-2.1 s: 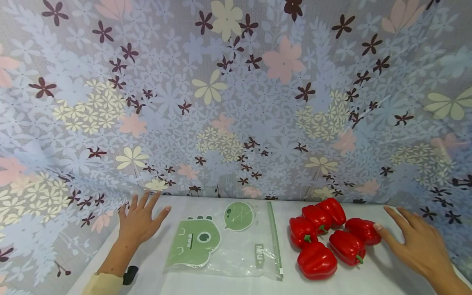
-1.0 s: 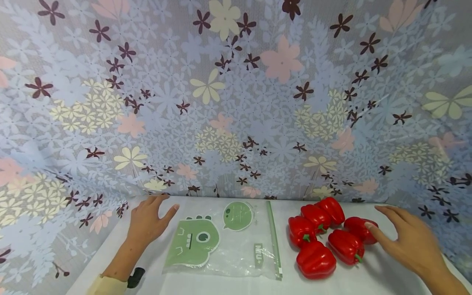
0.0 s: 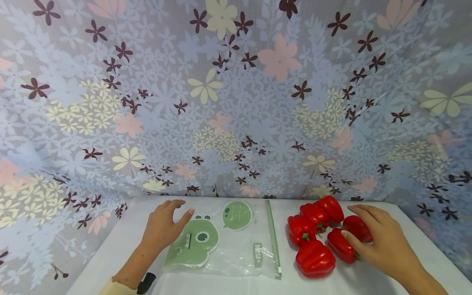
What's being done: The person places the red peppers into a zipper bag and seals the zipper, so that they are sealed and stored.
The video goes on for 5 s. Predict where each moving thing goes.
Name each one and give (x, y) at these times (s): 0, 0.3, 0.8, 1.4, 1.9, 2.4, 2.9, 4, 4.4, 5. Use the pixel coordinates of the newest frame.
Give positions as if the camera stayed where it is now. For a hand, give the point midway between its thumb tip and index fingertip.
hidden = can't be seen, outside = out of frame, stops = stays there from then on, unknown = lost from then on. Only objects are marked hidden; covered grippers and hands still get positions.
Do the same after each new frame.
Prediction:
red bell pepper: (316, 259) (316, 259) (316, 259) (316, 259) (316, 259) (316, 259) (316, 259) (316, 258) (318, 256) (315, 248)
left hand: (196, 205) (203, 206) (214, 208) (245, 212) (262, 212) (274, 218) (279, 219) (272, 222) (271, 222) (264, 219)
right hand: (349, 221) (342, 225) (332, 231) (324, 240) (319, 249) (315, 254) (315, 260) (316, 261) (318, 256) (317, 248)

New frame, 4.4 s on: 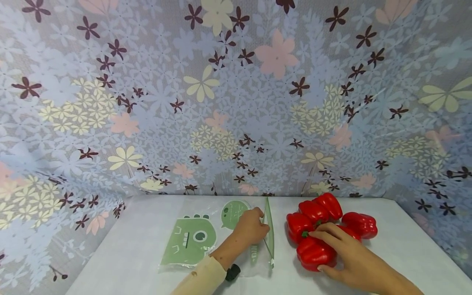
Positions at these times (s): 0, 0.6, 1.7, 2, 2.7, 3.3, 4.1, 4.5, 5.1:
red bell pepper: (316, 253) (313, 245) (294, 228) (286, 221) (273, 214) (271, 218) (260, 228) (250, 233) (239, 237)
left hand: (270, 220) (263, 217) (263, 221) (264, 222) (263, 218) (261, 213) stops
right hand: (317, 253) (316, 246) (295, 227) (287, 220) (275, 211) (272, 215) (267, 225) (261, 225) (262, 223)

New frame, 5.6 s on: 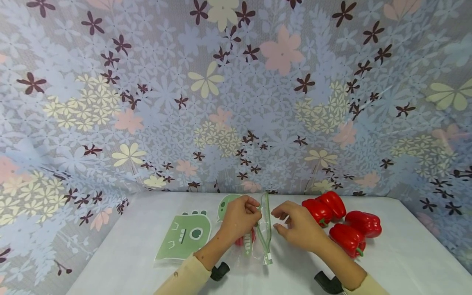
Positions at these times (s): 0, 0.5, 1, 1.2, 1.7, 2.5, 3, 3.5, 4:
red bell pepper: (305, 225) (305, 225) (304, 226) (303, 226) (300, 225) (294, 222) (286, 220) (277, 225) (273, 228)
right hand: (278, 220) (294, 214) (301, 218) (302, 218) (300, 223) (296, 222) (290, 220) (281, 225) (277, 226)

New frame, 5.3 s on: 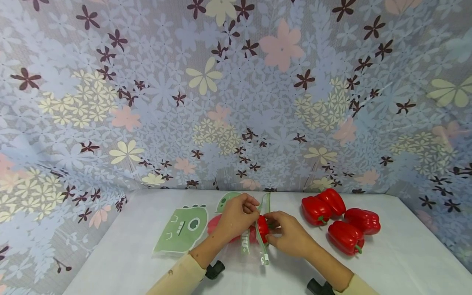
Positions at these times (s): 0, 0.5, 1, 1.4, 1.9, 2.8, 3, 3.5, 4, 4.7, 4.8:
red bell pepper: (256, 229) (245, 233) stops
right hand: (270, 225) (263, 227) (275, 220) (286, 211) (300, 203) (313, 203) (316, 204) (317, 208) stops

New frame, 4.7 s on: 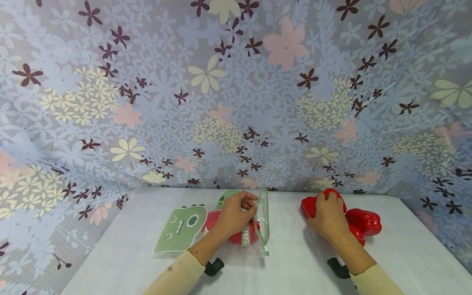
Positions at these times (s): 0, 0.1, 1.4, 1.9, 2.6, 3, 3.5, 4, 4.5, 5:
red bell pepper: (216, 223) (216, 223) (216, 223) (216, 223) (216, 223) (214, 222) (211, 222) (206, 221) (204, 219) hidden
red bell pepper: (243, 232) (243, 232) (243, 232) (243, 232) (243, 232) (238, 236) (233, 238) (227, 239) (221, 237) (212, 232)
red bell pepper: (315, 210) (313, 211) (292, 216) (283, 222) (275, 226) (271, 227) (266, 228) (256, 228) (249, 228) (239, 228)
right hand: (319, 210) (317, 211) (297, 216) (288, 220) (282, 223) (278, 223) (278, 223) (270, 226) (267, 226) (265, 227)

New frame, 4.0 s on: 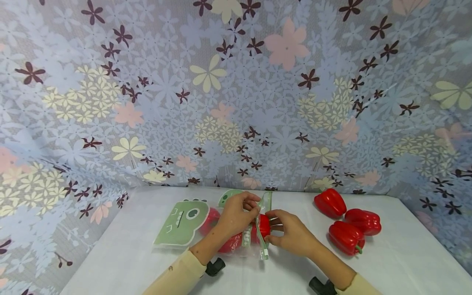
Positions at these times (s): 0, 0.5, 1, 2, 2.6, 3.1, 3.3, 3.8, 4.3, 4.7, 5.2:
red bell pepper: (227, 238) (221, 235) (212, 231) stops
red bell pepper: (257, 227) (249, 227) (239, 227) stops
red bell pepper: (347, 237) (347, 237) (347, 237) (347, 237) (347, 237) (347, 237) (347, 237) (345, 236) (338, 234) (326, 230) (309, 229)
right hand: (270, 225) (267, 225) (265, 226) (281, 216) (302, 203) (322, 216) (329, 220) (338, 231) (333, 232) (321, 225) (306, 228)

